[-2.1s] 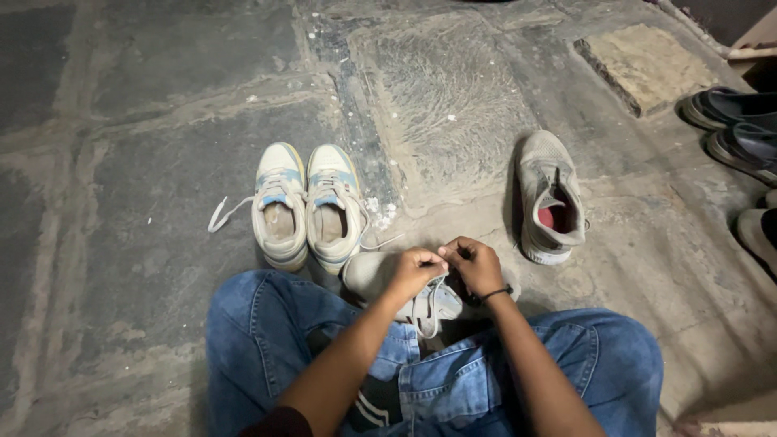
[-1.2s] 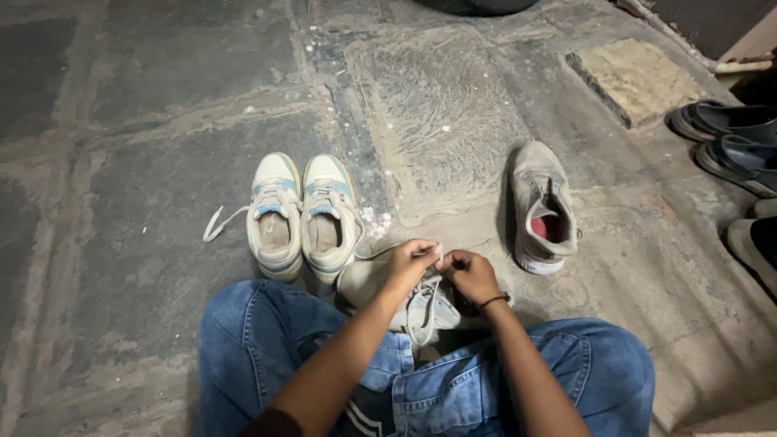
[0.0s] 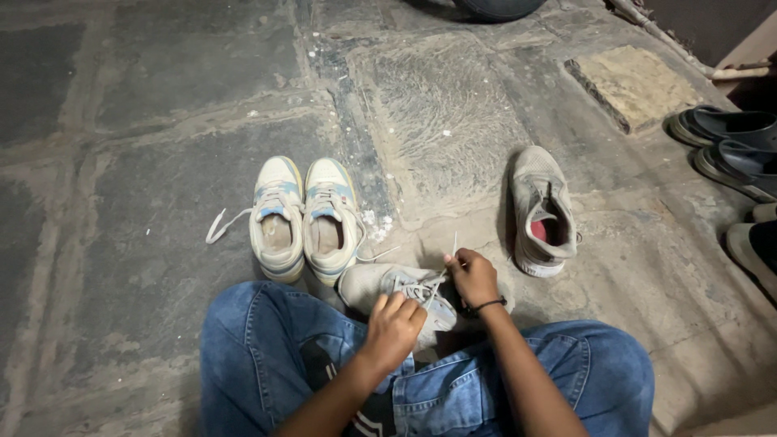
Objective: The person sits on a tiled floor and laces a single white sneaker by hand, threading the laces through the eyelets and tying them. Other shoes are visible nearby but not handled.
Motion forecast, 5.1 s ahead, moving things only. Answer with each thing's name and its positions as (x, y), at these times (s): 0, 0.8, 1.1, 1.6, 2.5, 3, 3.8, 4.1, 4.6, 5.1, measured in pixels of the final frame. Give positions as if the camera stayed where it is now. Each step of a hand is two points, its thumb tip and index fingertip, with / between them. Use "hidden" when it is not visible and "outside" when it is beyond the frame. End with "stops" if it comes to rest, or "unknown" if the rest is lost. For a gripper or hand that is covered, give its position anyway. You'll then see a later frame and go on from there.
left hand: (417, 320)/(420, 315) (390, 306)/(388, 289) (403, 296)/(391, 285) (403, 301)/(397, 296) (385, 292)/(396, 281) (389, 280)/(390, 274) (383, 276)/(381, 249) (382, 278)/(379, 256) (387, 282)/(381, 277) (404, 323)/(404, 321)
right hand: (445, 256)/(455, 267) (444, 257)/(453, 268) (444, 257)/(453, 268) (443, 258)/(453, 269) (444, 256)/(454, 268) (445, 257)/(454, 269) (456, 251)/(460, 262) (454, 251)/(460, 262) (454, 250)/(461, 261) (434, 274)/(445, 278)

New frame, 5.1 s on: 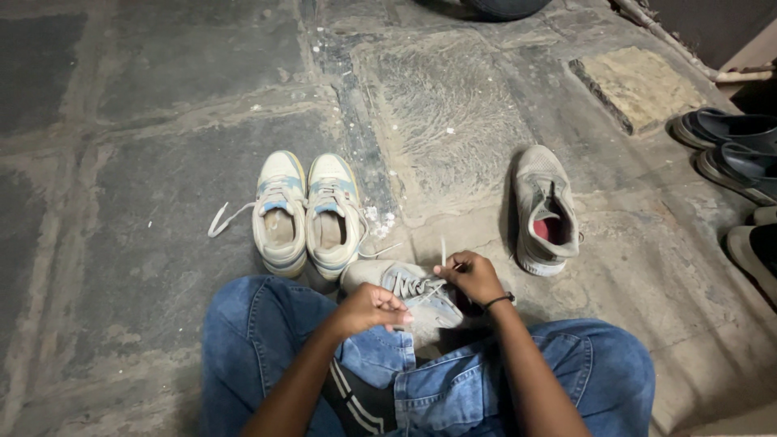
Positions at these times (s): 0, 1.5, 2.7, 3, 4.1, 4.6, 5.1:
left hand: (406, 318)/(406, 316) (421, 316)/(420, 324) (414, 315)/(409, 312) (415, 316)/(410, 313) (418, 317)/(412, 314) (417, 313)/(412, 309) (414, 315)/(406, 311)
right hand: (436, 269)/(447, 274) (436, 268)/(444, 272) (447, 262)/(450, 270) (438, 269)/(444, 272) (454, 260)/(452, 267) (442, 266)/(448, 265) (453, 260)/(457, 266)

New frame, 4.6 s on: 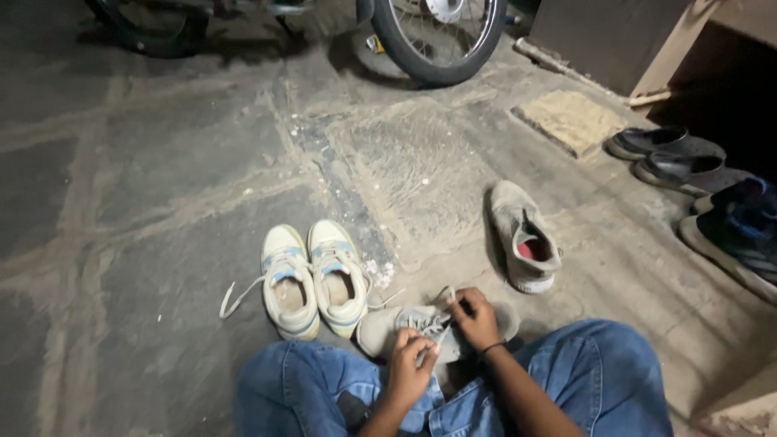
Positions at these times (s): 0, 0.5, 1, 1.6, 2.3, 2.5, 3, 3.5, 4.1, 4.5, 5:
left hand: (438, 349)/(432, 347) (435, 352)/(428, 349) (437, 353)/(424, 351) (433, 353)/(422, 349) (431, 355)/(423, 347) (431, 355)/(424, 347) (432, 355)/(424, 347) (432, 355)/(423, 348) (439, 328)/(428, 326) (439, 332)/(433, 332) (440, 325)/(437, 341)

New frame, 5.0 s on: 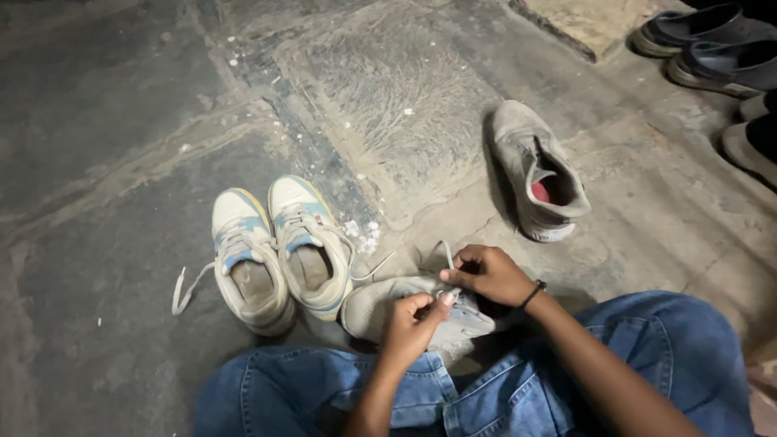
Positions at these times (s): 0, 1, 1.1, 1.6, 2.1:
left hand: (449, 301)/(445, 319) (455, 312)/(448, 310) (454, 311)/(449, 310) (449, 309)/(455, 309) (459, 312)/(452, 308)
right hand: (445, 276)/(462, 278) (456, 257)/(467, 264) (453, 265)/(463, 273) (458, 248)/(467, 254) (460, 249)/(470, 251)

